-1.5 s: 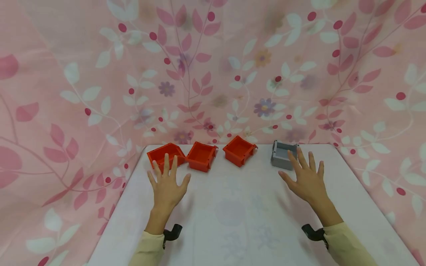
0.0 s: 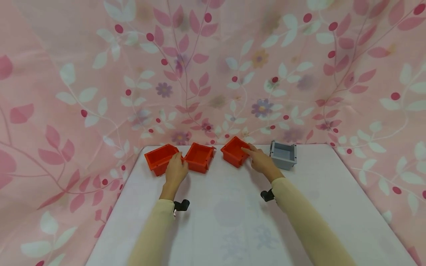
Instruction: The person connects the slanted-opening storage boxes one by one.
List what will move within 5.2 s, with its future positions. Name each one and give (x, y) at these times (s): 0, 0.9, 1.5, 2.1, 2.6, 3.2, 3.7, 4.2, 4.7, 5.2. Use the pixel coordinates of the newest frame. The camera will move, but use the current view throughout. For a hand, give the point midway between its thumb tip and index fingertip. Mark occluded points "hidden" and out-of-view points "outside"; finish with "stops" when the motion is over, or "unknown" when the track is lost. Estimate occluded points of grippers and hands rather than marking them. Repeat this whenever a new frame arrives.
red storage box: (199, 157) (200, 157) (199, 157) (197, 159) (202, 169) (208, 186) (215, 200) stops
red storage box: (236, 151) (237, 153) (238, 154) (242, 153) (246, 160) (254, 178) (259, 191) (257, 192) stops
left hand: (182, 157) (187, 155) (186, 154) (181, 156) (185, 166) (192, 182) (199, 191) (192, 191) (197, 209) (192, 196)
right hand: (246, 156) (241, 162) (242, 161) (246, 163) (249, 174) (256, 195) (258, 209) (259, 196) (252, 176) (254, 183)

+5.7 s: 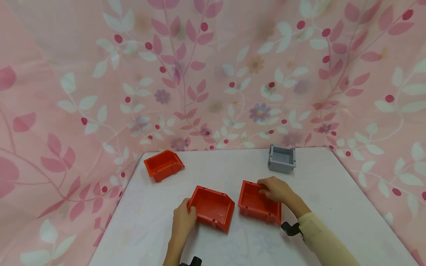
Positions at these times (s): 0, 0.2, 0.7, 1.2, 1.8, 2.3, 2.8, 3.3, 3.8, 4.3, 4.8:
red storage box: (212, 208) (212, 212) (220, 216) (221, 216) (222, 216) (221, 216) (221, 216) (221, 216) (223, 219) stops
red storage box: (260, 202) (261, 201) (251, 192) (249, 194) (249, 196) (249, 198) (250, 200) (251, 202) (255, 208) stops
left hand: (191, 205) (193, 201) (204, 196) (204, 200) (206, 197) (206, 196) (205, 198) (207, 202) stops
right hand: (258, 192) (261, 191) (258, 184) (256, 187) (256, 190) (257, 192) (258, 195) (258, 193) (229, 184) (225, 188) (223, 192)

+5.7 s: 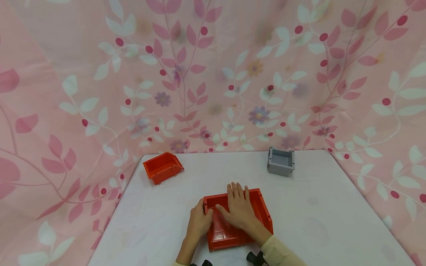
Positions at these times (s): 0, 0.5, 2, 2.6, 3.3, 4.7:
red storage box: (222, 222) (221, 222) (221, 221) (220, 221) (211, 217) (209, 215)
red storage box: (254, 216) (252, 216) (252, 216) (252, 216) (242, 213) (240, 212)
gray storage box: (280, 162) (280, 162) (279, 163) (280, 166) (283, 165) (275, 194)
left hand: (209, 205) (208, 204) (208, 205) (208, 205) (200, 201) (198, 199)
right hand: (222, 197) (225, 193) (291, 165) (299, 165) (299, 162) (283, 176)

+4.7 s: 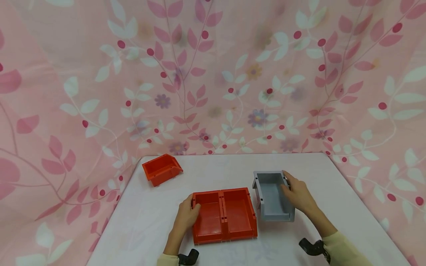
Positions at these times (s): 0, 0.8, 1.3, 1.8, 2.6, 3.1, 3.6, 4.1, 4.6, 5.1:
gray storage box: (274, 196) (271, 203) (271, 203) (271, 204) (276, 202) stops
right hand: (282, 179) (277, 185) (277, 185) (278, 186) (242, 180) (239, 183) (239, 184) stops

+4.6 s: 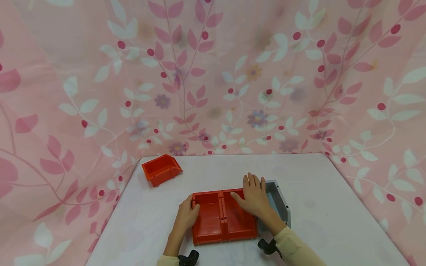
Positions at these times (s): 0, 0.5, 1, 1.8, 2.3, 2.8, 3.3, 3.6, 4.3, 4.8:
gray storage box: (275, 205) (275, 206) (274, 206) (274, 208) (273, 209) (272, 210) (272, 210) (268, 211) (264, 211) (264, 211)
right hand: (238, 186) (237, 186) (237, 188) (237, 188) (236, 188) (236, 191) (237, 193) (234, 195) (194, 175) (175, 174)

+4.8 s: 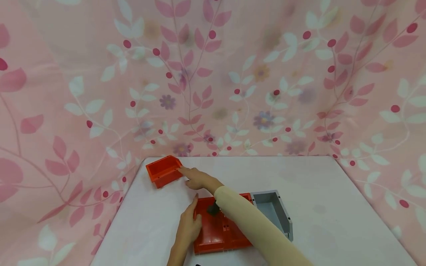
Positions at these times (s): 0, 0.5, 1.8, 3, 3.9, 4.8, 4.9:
red storage box: (165, 171) (165, 171) (171, 183) (171, 176) (199, 162) (239, 163) (242, 164)
right hand: (179, 176) (178, 175) (182, 186) (181, 169) (210, 156) (249, 158) (253, 159)

